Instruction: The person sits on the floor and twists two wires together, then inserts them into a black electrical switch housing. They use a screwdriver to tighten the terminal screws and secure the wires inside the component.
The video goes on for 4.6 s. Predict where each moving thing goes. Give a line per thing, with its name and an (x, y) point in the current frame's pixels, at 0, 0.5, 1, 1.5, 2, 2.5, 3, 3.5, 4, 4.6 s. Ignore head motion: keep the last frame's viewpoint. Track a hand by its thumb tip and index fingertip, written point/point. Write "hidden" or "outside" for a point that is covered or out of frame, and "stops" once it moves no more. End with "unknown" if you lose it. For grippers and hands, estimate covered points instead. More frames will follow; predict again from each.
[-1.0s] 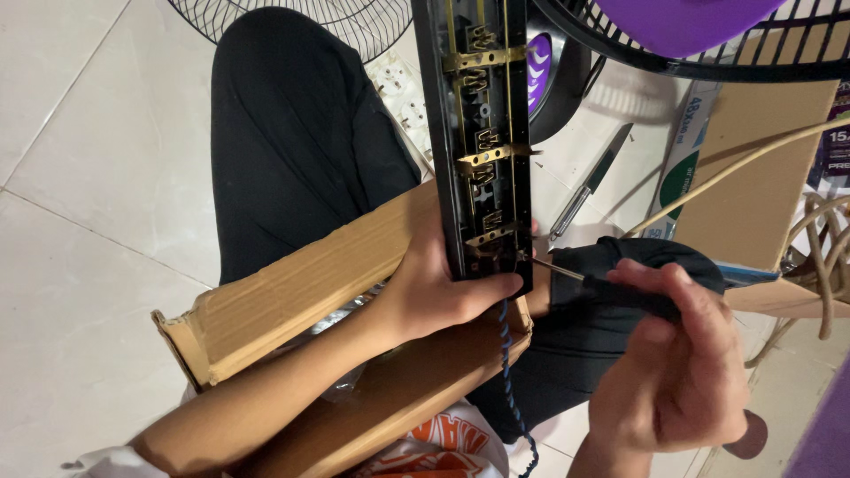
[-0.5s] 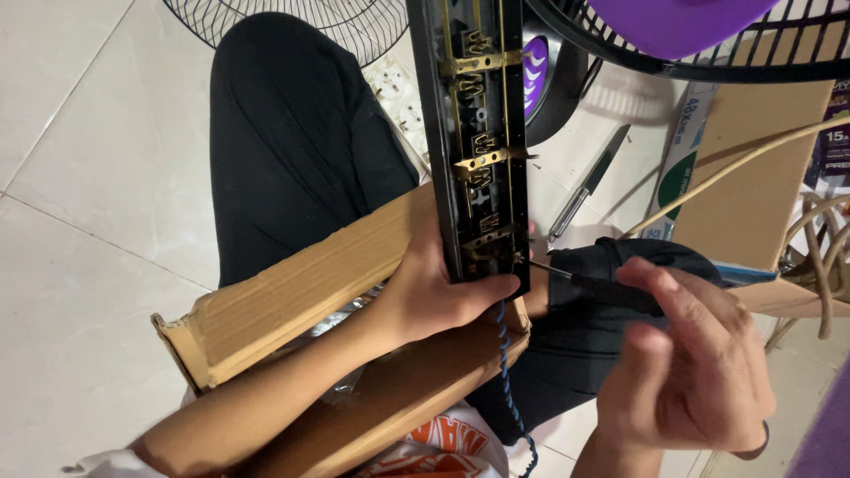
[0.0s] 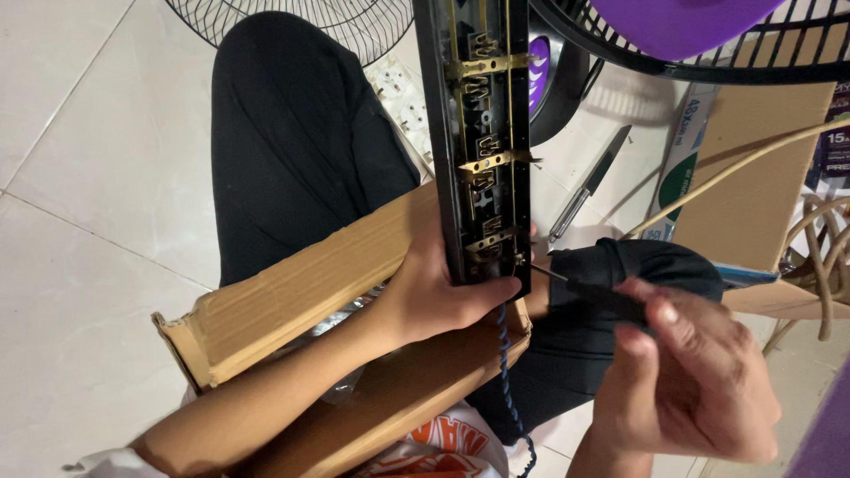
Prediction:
black power strip housing with brass contacts: (475, 109) (475, 109) (473, 110) (464, 113) (461, 114) (469, 120) (470, 126) (469, 119) stops
black-handled screwdriver: (587, 291) (588, 290) (589, 291) (575, 288) (592, 284) (597, 296) (600, 293) (604, 291) (596, 292) (593, 297)
left hand: (517, 288)/(525, 234) (515, 287)/(525, 230) (514, 288)/(524, 229) (509, 288)/(521, 230) (513, 287)/(507, 219) stops
right hand: (637, 315)/(671, 301) (635, 311)/(662, 304) (627, 307)/(680, 324) (616, 306)/(650, 304) (634, 299)/(649, 288) (620, 305)/(655, 296) (619, 305)/(651, 295) (613, 301)/(679, 310) (624, 299)/(649, 292) (604, 307)/(637, 299)

